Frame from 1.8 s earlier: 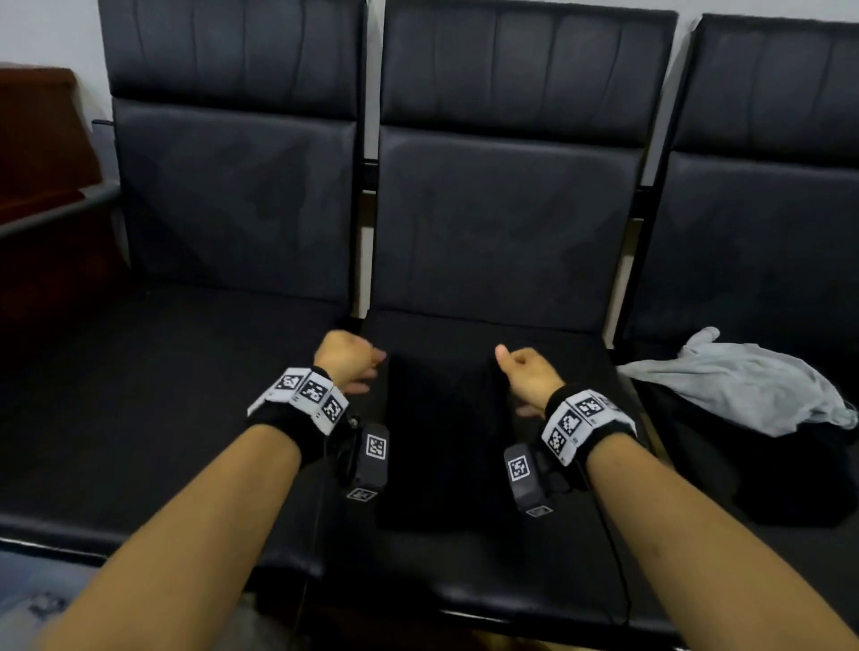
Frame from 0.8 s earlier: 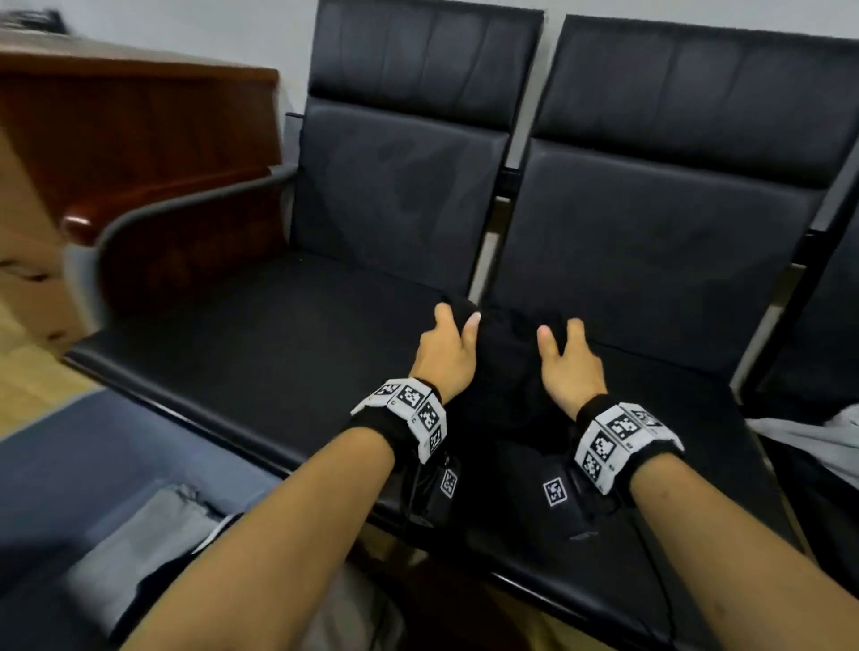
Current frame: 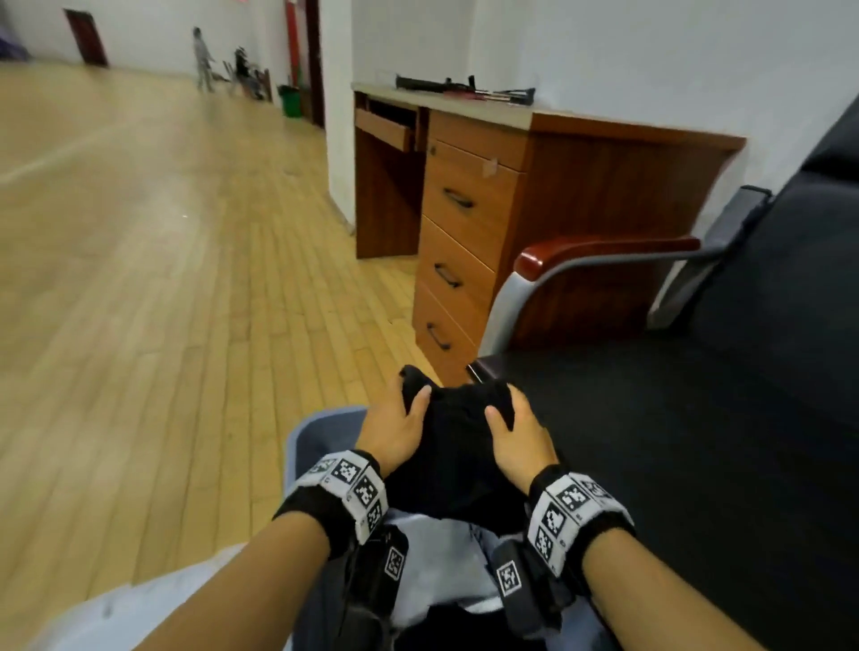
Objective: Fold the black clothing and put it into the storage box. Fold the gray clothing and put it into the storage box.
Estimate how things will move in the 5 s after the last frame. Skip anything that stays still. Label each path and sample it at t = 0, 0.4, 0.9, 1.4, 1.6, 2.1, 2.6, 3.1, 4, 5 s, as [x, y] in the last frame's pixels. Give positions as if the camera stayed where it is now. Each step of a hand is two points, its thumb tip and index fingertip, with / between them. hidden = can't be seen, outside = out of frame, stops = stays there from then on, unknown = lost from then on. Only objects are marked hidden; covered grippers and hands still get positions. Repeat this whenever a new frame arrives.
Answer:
black garment: [456, 450] [439, 502] [441, 526] [429, 534] [434, 534] [427, 535] [437, 542] [458, 623] hidden hidden
left hand: [428, 384]/[414, 384] [420, 453]/[406, 448] [428, 489]/[432, 476] [409, 532]/[394, 499] [413, 532]/[403, 498] [391, 536]/[374, 542] [398, 529]/[383, 530] [574, 422]/[555, 429] unknown
right hand: [490, 405]/[504, 381] [468, 473]/[481, 451] [447, 576]/[465, 556] [459, 531]/[457, 546] [460, 538]/[455, 541] [471, 538]/[468, 534] [481, 551]/[472, 552] [581, 451]/[571, 461] unknown

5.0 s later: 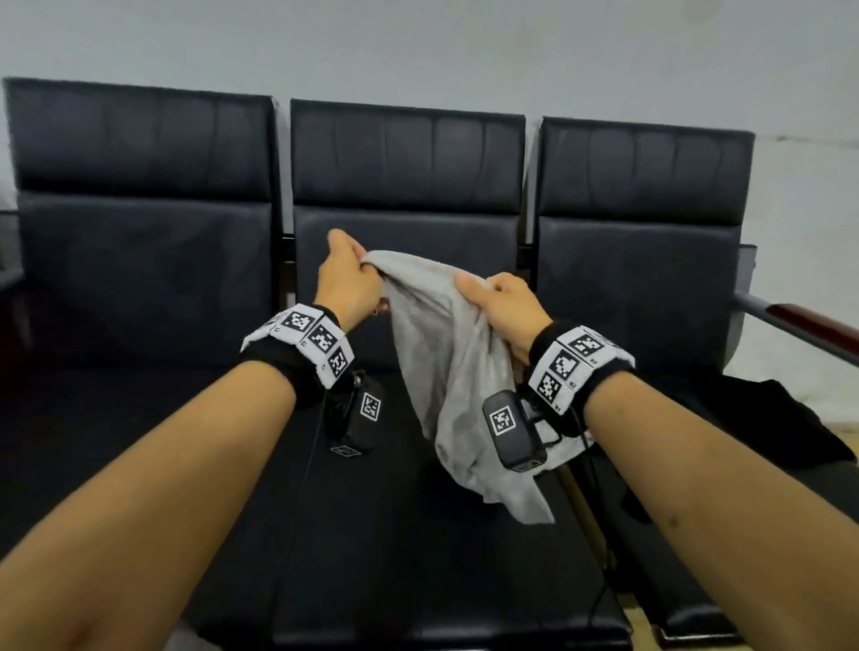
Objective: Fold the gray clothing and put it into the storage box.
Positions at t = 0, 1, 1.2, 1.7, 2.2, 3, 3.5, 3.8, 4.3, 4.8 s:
gray tank top: [459, 376] [385, 392] [389, 385] [371, 383] [381, 398] [380, 462] [389, 454] [384, 471] [373, 527] [375, 535]
left hand: [362, 262]/[360, 251] [344, 335]/[340, 329] [333, 313]/[312, 309] [321, 295]/[298, 307] [270, 340]/[266, 329] [288, 319]/[266, 307] [331, 387]/[312, 355] [312, 383]/[297, 354] [284, 555]/[281, 542] outside/[313, 556]
right hand: [454, 276]/[486, 299] [405, 287]/[388, 275] [447, 280]/[429, 281] [444, 287]/[454, 294] [494, 314]/[496, 315] [455, 324]/[472, 330] [431, 364]/[455, 346] [430, 360]/[452, 343] [422, 530]/[429, 526] outside/[394, 565]

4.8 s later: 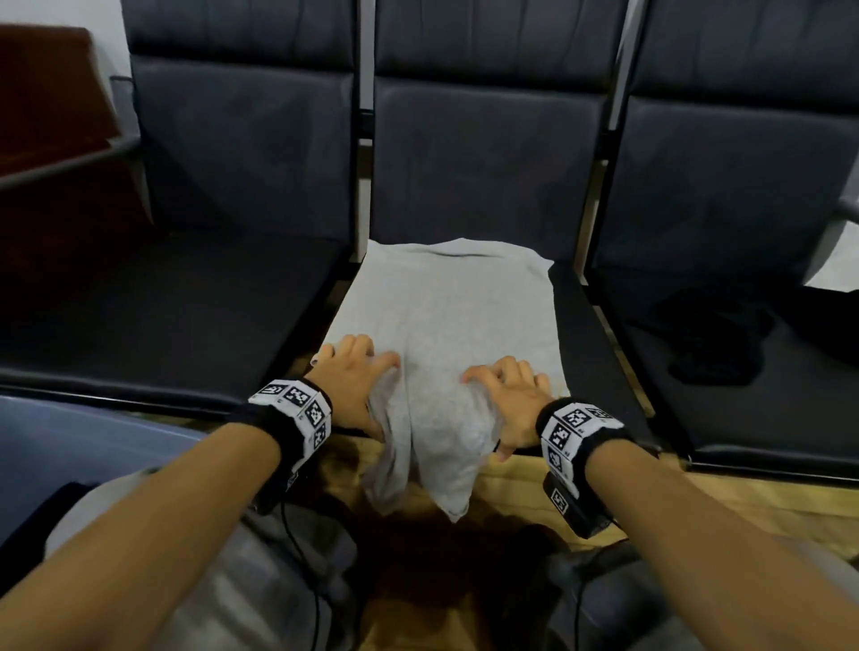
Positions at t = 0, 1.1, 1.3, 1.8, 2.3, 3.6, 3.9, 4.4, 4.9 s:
gray tank top: [450, 356] [454, 310] [455, 288] [455, 302] [442, 310] [432, 347] [445, 343] [460, 332] [459, 331]
left hand: [385, 436]/[399, 365] [429, 333]/[422, 329] [444, 268]/[436, 292] [395, 310]/[385, 309] [343, 303]/[342, 314] [394, 264]/[391, 274] [420, 274]/[396, 259] [454, 287]/[444, 263] [424, 259]/[411, 264]
right hand: [497, 456]/[463, 381] [487, 360]/[481, 330] [482, 292]/[475, 298] [504, 332]/[515, 333] [524, 324]/[536, 332] [455, 278]/[455, 277] [481, 283]/[501, 278] [452, 300]/[461, 256] [512, 264]/[531, 250]

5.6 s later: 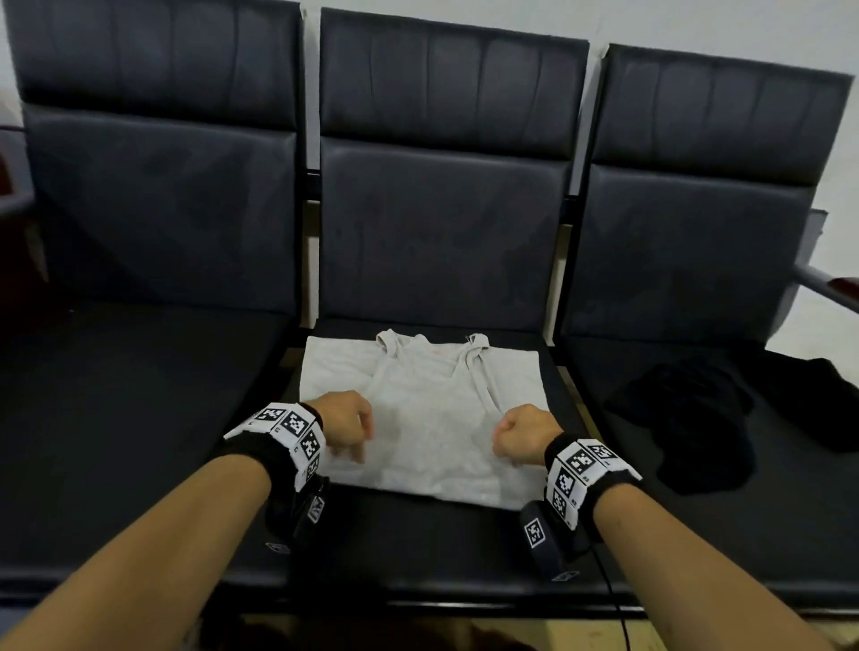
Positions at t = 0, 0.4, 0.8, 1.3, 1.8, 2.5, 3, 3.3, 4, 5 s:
gray tank top: [427, 423] [425, 426] [421, 473] [410, 446] [389, 435] [423, 368] [407, 466] [403, 478] outside outside
left hand: [360, 459]/[369, 439] [309, 459]/[318, 447] [266, 444]/[269, 453] [330, 388]/[331, 365] [408, 477]/[410, 460] [333, 254]/[345, 249] [359, 382]/[350, 403] [373, 420]/[354, 414] outside outside
right hand: [502, 443]/[498, 443] [539, 502]/[521, 490] [571, 428]/[576, 444] [489, 385]/[480, 370] [410, 423]/[426, 421] [465, 250]/[487, 275] [434, 396]/[443, 401] [417, 435]/[429, 435] outside outside

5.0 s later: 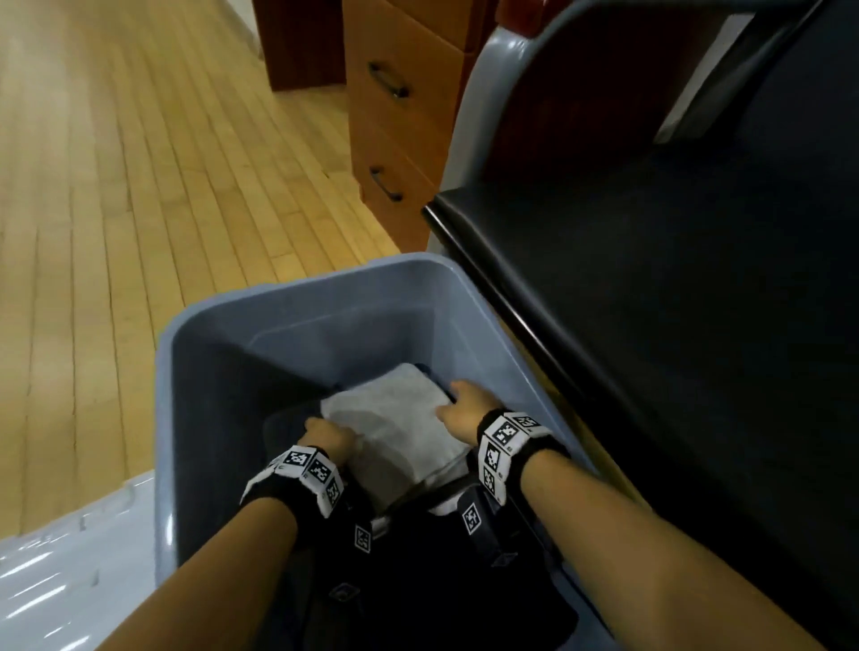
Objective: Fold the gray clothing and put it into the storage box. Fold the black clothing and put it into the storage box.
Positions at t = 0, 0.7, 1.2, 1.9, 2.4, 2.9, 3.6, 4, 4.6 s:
gray tank top: [396, 430] outside hidden hidden hidden hidden hidden hidden hidden
left hand: [368, 435]/[330, 437] outside unknown
right hand: [436, 407]/[449, 388] outside unknown

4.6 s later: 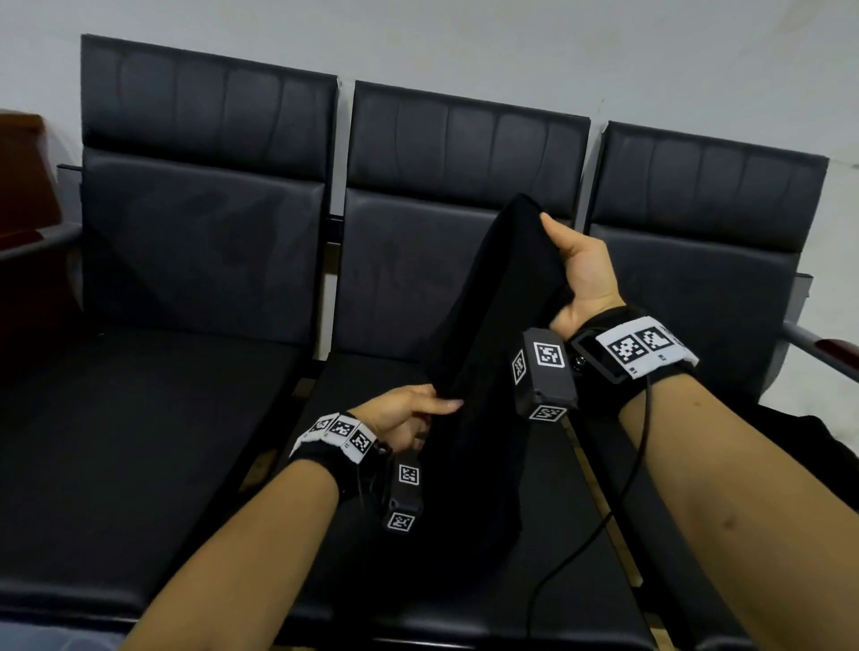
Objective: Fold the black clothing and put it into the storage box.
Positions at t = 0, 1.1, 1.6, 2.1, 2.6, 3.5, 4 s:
black garment: [483, 389] [440, 435] [430, 395] [430, 284] [419, 511] [408, 446] [408, 446]
left hand: [465, 412]/[463, 406] [291, 336]/[275, 335] [261, 258]/[270, 263] [233, 165]/[238, 148] [235, 530]/[217, 512] [270, 381]/[255, 398] [401, 451]/[387, 434]
right hand: [535, 217]/[506, 230] [585, 349]/[551, 311] [576, 314]/[572, 318] [640, 231]/[641, 229] [627, 508]/[623, 509] [535, 389]/[537, 391] [419, 402]/[420, 388]

